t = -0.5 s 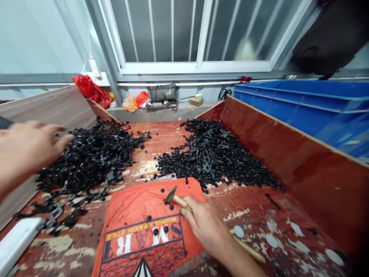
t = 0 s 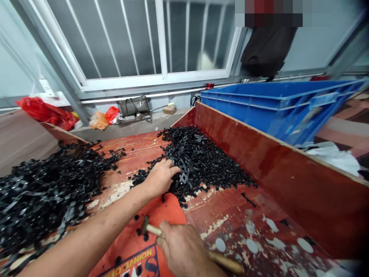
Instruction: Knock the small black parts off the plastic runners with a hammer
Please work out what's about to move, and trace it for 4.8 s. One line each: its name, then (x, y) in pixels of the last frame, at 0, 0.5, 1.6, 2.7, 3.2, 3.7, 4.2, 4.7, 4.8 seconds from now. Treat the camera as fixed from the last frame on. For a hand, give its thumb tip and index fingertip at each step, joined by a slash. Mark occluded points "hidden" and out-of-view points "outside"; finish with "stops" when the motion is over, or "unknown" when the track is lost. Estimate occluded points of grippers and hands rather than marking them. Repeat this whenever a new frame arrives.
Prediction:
wooden-handled hammer with green head: (158, 232) (158, 233) (159, 231) (161, 231) (161, 231) (139, 273) outside outside outside
left hand: (172, 178)/(181, 173) (187, 175)/(191, 177) outside outside outside outside outside stops
right hand: (164, 239)/(164, 238) (163, 241)/(163, 238) (160, 237)/(162, 242) (161, 239)/(165, 241) (161, 239)/(163, 238) outside/(129, 263) outside/(128, 266) outside/(131, 258) outside/(130, 265)

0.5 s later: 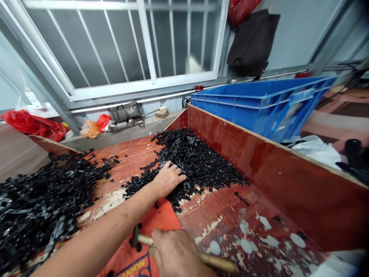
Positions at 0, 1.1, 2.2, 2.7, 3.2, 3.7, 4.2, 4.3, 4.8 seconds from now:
wooden-handled hammer with green head: (150, 242) (151, 239) (153, 239) (153, 239) outside outside outside outside outside
left hand: (179, 179)/(183, 180) outside outside outside outside outside outside outside outside
right hand: (155, 249)/(155, 246) (152, 245)/(154, 250) (153, 247)/(158, 250) (153, 248)/(156, 246) outside outside outside/(118, 272) outside outside

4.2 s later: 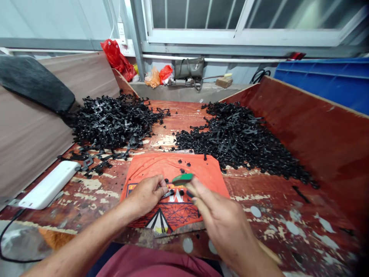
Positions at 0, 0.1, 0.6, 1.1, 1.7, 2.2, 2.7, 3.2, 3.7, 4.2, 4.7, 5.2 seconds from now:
wooden-handled hammer with green head: (194, 192) (186, 194) (184, 197) (213, 188) (185, 185) (176, 196) (201, 192) (200, 193) (193, 187) (180, 181) (187, 176) (186, 175)
black plastic runner: (165, 195) (166, 195) (154, 199) (159, 189) (162, 188) (161, 194) (160, 189) stops
left hand: (166, 189)/(164, 193) (166, 188)/(164, 193) (158, 199)/(153, 190) (162, 185)/(160, 174) (167, 186)/(166, 176) (170, 182)/(167, 185) (161, 174)/(156, 180) (166, 175)/(162, 181) (165, 178)/(163, 183) (163, 174)/(163, 181) (162, 175)/(160, 180) (161, 175)/(160, 180)
right hand: (195, 198)/(187, 178) (192, 201)/(182, 183) (187, 205)/(178, 185) (210, 194)/(202, 184) (184, 193)/(179, 192) (176, 200)/(172, 203) (206, 198)/(195, 184) (204, 199)/(193, 186) (199, 193)/(188, 180) (186, 187)/(175, 174) (192, 182)/(181, 166) (186, 185)/(177, 167)

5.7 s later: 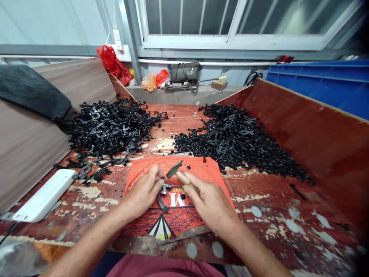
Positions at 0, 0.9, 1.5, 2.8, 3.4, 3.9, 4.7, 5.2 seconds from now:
wooden-handled hammer with green head: (186, 180) (203, 190) (221, 210) (201, 199) (212, 198) (211, 194) (194, 160) (208, 160)
black plastic runner: (163, 195) (185, 199) (179, 197) (181, 197) (165, 178) (170, 171) (169, 174) (167, 163)
left hand: (164, 179)/(163, 180) (185, 194)/(189, 191) (180, 190)/(171, 198) (180, 186)/(180, 182) (171, 162)/(169, 169) (177, 161)/(171, 168) (174, 162)/(169, 167) (169, 149)/(166, 152)
right hand: (188, 184)/(179, 170) (193, 196)/(191, 192) (223, 217)/(212, 203) (205, 210)/(194, 188) (217, 204)/(204, 184) (216, 200)/(205, 184) (197, 163)/(191, 148) (210, 164)/(203, 150)

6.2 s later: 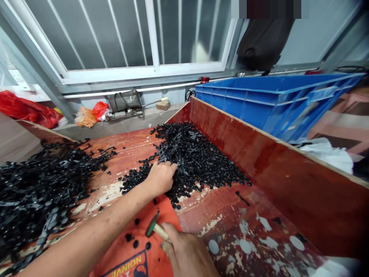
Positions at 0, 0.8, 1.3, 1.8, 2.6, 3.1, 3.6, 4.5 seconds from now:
wooden-handled hammer with green head: (164, 234) (166, 235) (166, 235) (166, 235) (138, 240) (149, 233) (137, 240) (146, 236)
black plastic runner: hidden (104, 225) (98, 245) (109, 240) (112, 236) (111, 240) stops
left hand: (171, 178)/(175, 174) (116, 229)/(110, 231) (115, 233)/(103, 249) (121, 233)/(110, 248) (123, 232)/(117, 246) (121, 234)/(111, 249) (120, 234)/(114, 247) (122, 235)/(115, 249)
right hand: (168, 244)/(162, 233) (168, 241)/(159, 225) (167, 241)/(158, 225) (167, 242)/(159, 225) (143, 246)/(129, 229) (152, 238)/(141, 221) (139, 242)/(129, 221) (151, 240)/(140, 222)

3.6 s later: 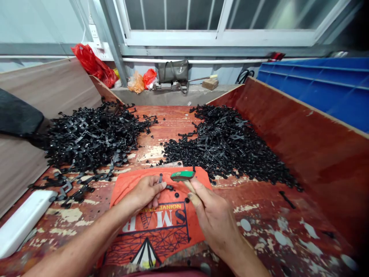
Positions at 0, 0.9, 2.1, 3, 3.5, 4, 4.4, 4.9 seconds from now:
wooden-handled hammer with green head: (192, 190) (194, 191) (205, 203) (204, 203) (191, 200) (199, 194) (194, 197) (196, 193)
black plastic runner: (162, 184) (163, 185) (168, 202) (171, 202) (170, 202) (171, 204) (170, 204) (176, 203)
left hand: (171, 182)/(162, 189) (172, 183)/(164, 191) (169, 190)/(164, 204) (173, 191)/(164, 203) (175, 191)/(168, 205) (174, 192)/(169, 205) (174, 193)/(170, 206) (183, 205)/(177, 192)
right hand: (194, 192)/(185, 174) (198, 195)/(188, 179) (208, 208)/(199, 191) (207, 208)/(199, 191) (196, 205)/(187, 188) (200, 200)/(190, 181) (196, 202)/(188, 183) (188, 199)/(185, 194)

